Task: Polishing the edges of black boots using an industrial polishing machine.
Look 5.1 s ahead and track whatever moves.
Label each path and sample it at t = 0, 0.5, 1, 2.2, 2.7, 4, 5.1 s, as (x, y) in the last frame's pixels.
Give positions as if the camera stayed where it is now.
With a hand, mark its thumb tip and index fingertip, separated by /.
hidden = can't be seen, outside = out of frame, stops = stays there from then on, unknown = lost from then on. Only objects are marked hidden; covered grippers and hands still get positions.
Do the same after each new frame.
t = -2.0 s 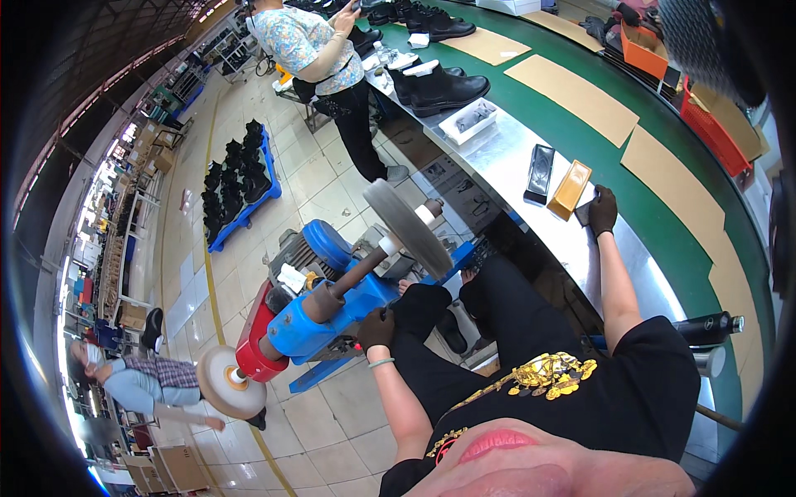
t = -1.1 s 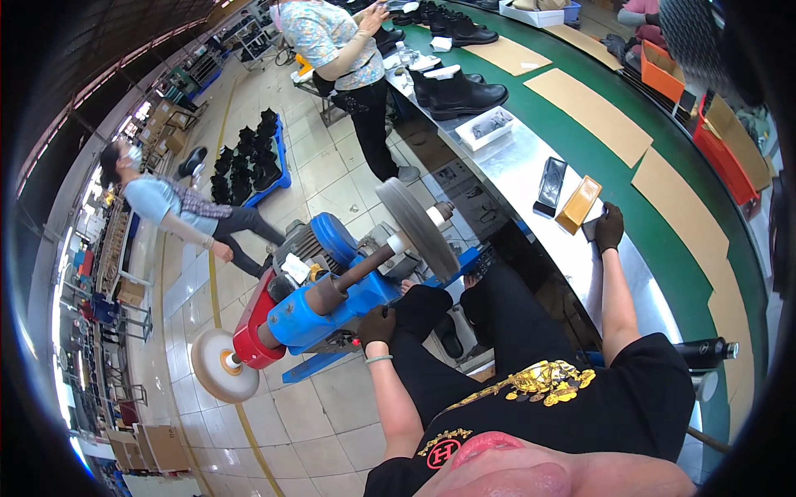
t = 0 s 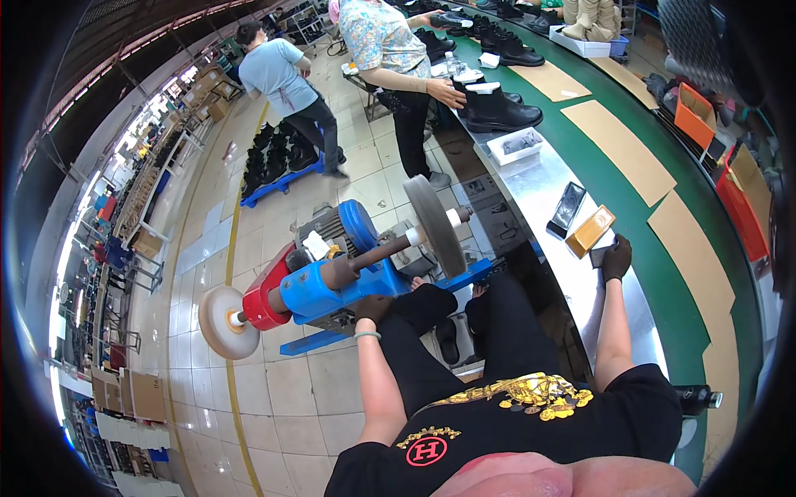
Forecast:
left hand: (391, 298)/(386, 299) (369, 305)/(380, 301) (372, 315)/(378, 308) (394, 290)/(394, 288) (385, 279)/(384, 278) (400, 280)/(402, 279) (398, 280)/(400, 280)

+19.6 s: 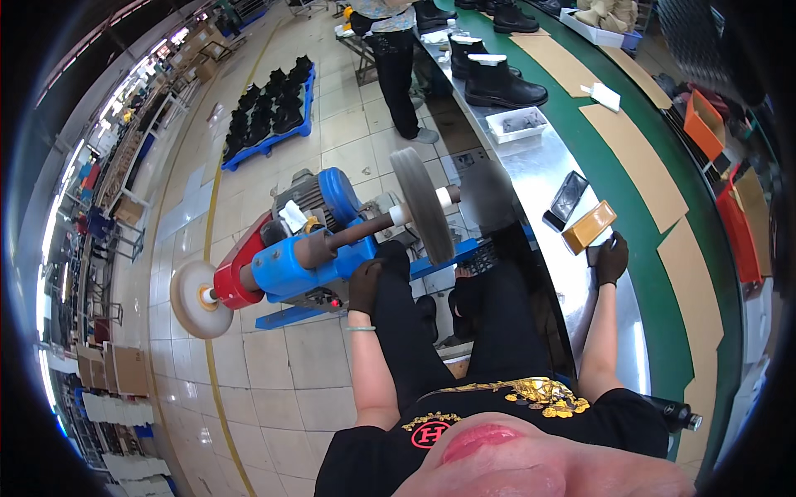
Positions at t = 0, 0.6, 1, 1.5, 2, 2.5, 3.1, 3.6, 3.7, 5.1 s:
left hand: (378, 268)/(382, 262) (377, 266)/(379, 263) (373, 236)/(374, 231) (375, 316)/(364, 308) (277, 237)/(310, 257) (345, 196)/(362, 198) (348, 193)/(363, 195) (351, 192)/(366, 194) (350, 192)/(365, 195) (346, 201)/(354, 200)

